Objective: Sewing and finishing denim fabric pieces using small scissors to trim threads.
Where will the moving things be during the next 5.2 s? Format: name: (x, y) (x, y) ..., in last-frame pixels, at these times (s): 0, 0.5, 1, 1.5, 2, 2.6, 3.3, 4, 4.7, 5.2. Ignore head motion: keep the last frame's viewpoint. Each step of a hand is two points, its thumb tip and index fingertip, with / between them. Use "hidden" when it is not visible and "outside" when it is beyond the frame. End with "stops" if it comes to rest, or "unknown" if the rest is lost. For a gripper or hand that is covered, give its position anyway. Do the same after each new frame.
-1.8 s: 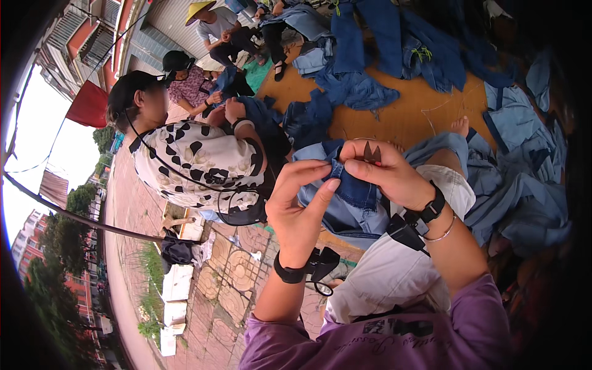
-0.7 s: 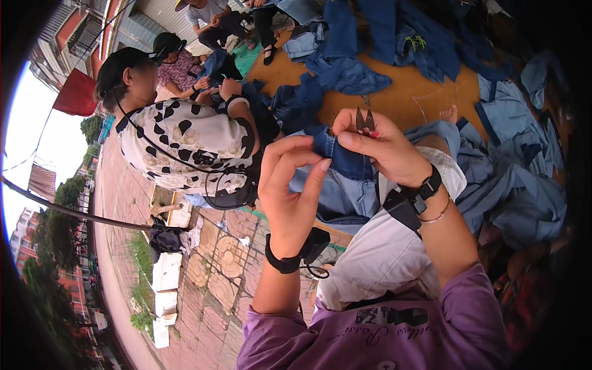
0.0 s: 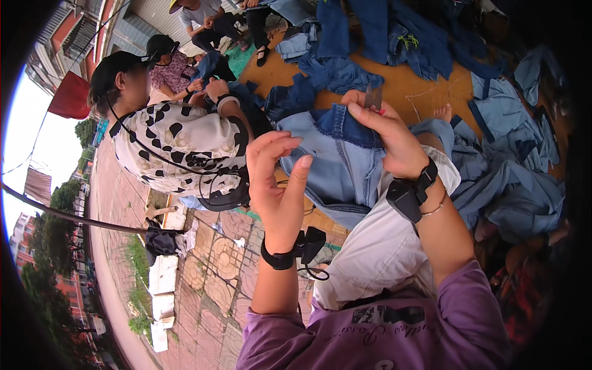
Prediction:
inside-out light blue jeans with dark cuffs: (337, 165) (339, 159) (346, 165) (349, 167) (358, 170) (362, 170) (339, 155) (311, 153) (319, 164) (311, 172)
small red-handled thread snips: (374, 100) (365, 100) (366, 101) (352, 124) (364, 141) (365, 144) (401, 91) (347, 193) (376, 157) (448, 117)
left hand: (303, 155)/(296, 148) (289, 147)/(286, 144) (337, 148)/(324, 142) (342, 153)/(328, 153) (355, 159)/(342, 151) (359, 160)/(346, 152) (315, 145)/(308, 133) (275, 151)/(279, 166) (275, 151)/(276, 164) (253, 161)/(256, 174)
right hand: (355, 103)/(346, 102) (347, 104)/(342, 103) (345, 101)/(343, 104) (368, 127)/(353, 101) (368, 144)/(377, 123) (371, 146)/(385, 134) (406, 93)/(403, 106) (338, 190)/(346, 180) (352, 161)/(354, 161) (424, 120)/(424, 112)

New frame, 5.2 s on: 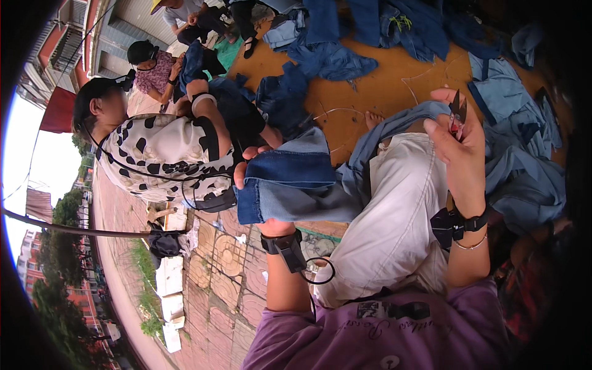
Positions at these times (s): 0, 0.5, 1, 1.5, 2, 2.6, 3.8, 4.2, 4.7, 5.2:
inside-out light blue jeans with dark cuffs: (301, 185) (306, 203) (356, 179) (364, 160) (320, 118) (357, 100) (370, 124) (363, 77) outside outside
small red-handled thread snips: (457, 117) (507, 116) (477, 116) (479, 120) (535, 172) (462, 82) (399, 103) stops
left hand: (236, 178)/(240, 193) (250, 195)/(258, 202) (344, 178)/(337, 179) (350, 180)/(345, 177) (266, 79)/(278, 92) outside (337, 108)/(353, 120) (321, 151)/(311, 119) (374, 27)/(316, 13) (227, 4)/(211, 8)
right hand: (430, 122)/(430, 112) (503, 124)/(495, 122) (477, 126)/(471, 129) (478, 128)/(472, 131) (528, 180)/(520, 181) (468, 90)/(465, 87) (397, 128)/(395, 124) (406, 59)/(404, 74) outside unknown

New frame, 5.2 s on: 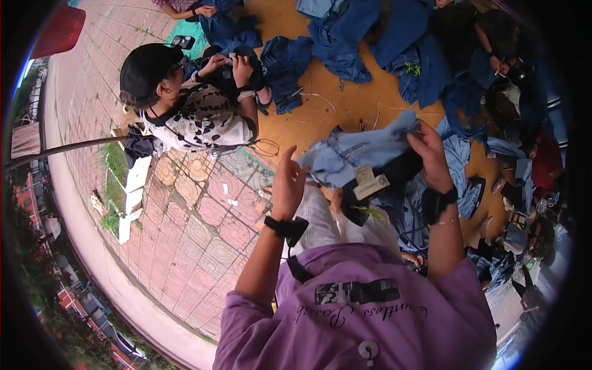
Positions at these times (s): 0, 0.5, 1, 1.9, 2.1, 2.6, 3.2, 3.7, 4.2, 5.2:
inside-out light blue jeans with dark cuffs: (368, 162) (360, 142) (302, 146) (192, 288) (126, 321) (131, 326) (127, 342) (151, 315) (136, 329) (153, 309)
left hand: (304, 169)/(296, 149) (352, 172)/(340, 159) (244, 198)/(229, 169) (184, 312)/(181, 302) (139, 369)/(129, 360) (171, 364)/(166, 363) outside (181, 350)/(169, 345) outside (151, 321)/(141, 318)
right hand: (406, 131)/(399, 123) (416, 157)/(411, 133) (381, 137)/(386, 101) (197, 267)/(189, 267) (69, 287)/(66, 285) (81, 282)/(79, 289) (69, 285)/(66, 298) (104, 287)/(105, 295) (69, 290)/(69, 295) (131, 309)/(134, 319)

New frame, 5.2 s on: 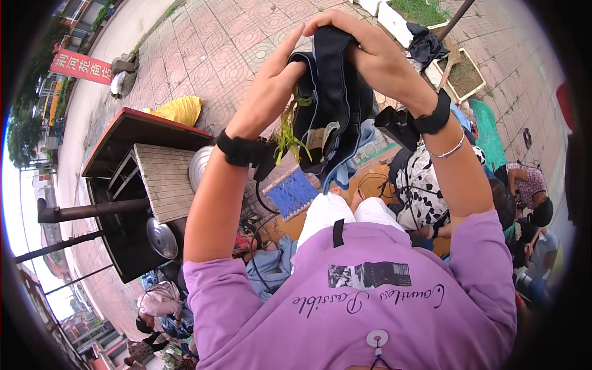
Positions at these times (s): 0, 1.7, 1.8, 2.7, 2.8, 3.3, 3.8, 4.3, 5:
inside-out light blue jeans with dark cuffs: (333, 106) (354, 239) (360, 243) (356, 268) (368, 284) outside (375, 285) (362, 264) (372, 326)
left hand: (297, 66)/(301, 31) (317, 171)/(320, 176) (332, 189)/(333, 196) (351, 212)/(338, 217) (352, 211)/(339, 217) (347, 243)/(342, 242) (330, 238)/(325, 240) (335, 240)/(331, 243) (336, 237)/(332, 240)
right hand: (347, 42)/(321, 31) (349, 282)/(364, 258) (358, 287)/(371, 268) (352, 297)/(362, 292) (356, 306)/(363, 301) outside (367, 269)/(367, 269) (359, 282)/(360, 278) (373, 308)/(372, 312)

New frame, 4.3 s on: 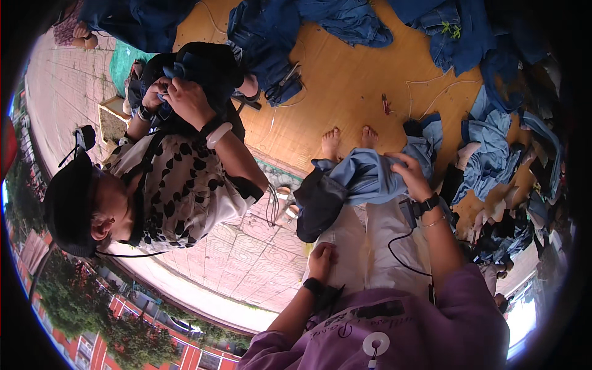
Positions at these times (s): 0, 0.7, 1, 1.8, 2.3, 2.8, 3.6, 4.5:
inside-out light blue jeans with dark cuffs: (356, 180) (481, 75) (322, 183) (478, 113) (463, 161) (440, 195) (419, 183) (468, 208)
smartphone in a red case: (345, 170) (345, 170) (345, 170) (345, 170) (345, 170) (345, 170) (344, 168) (333, 158)
left hand: (329, 247)/(335, 248) (324, 247)/(330, 248) (325, 248)/(330, 249) (324, 245)/(330, 246) (317, 223)/(320, 226) (344, 201)/(345, 203) (305, 139)/(301, 139) (337, 156)/(336, 161)
right hand: (393, 167)/(387, 156) (444, 89)/(453, 80) (350, 165)/(350, 156) (491, 153)/(501, 138) (498, 201)/(504, 188) (462, 218)/(469, 205) (388, 166)/(396, 163) (488, 247)/(498, 249)

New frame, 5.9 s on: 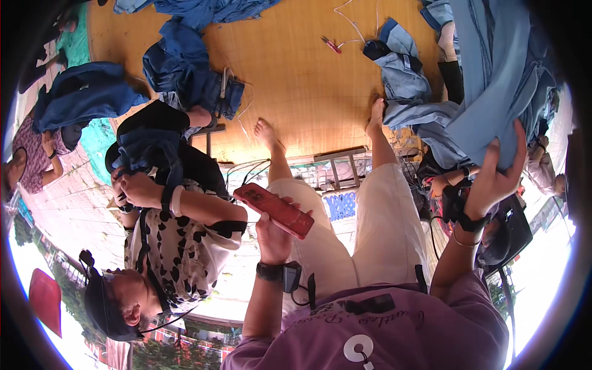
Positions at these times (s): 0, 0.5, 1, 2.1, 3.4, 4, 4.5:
inside-out light blue jeans with dark cuffs: (495, 83) (340, 170) (344, 90) (469, 41) (469, 41) (471, 40) (479, 26)
smartphone in a red case: hidden (283, 216) (278, 215) (314, 186) (363, 147) (384, 128) (369, 137)
right hand: (489, 143)/(504, 122) (356, 165)/(356, 154) (357, 175)/(359, 160) (429, 104)/(429, 97) (438, 52)/(433, 55) (479, 53)/(479, 43) (457, 56)/(449, 53)

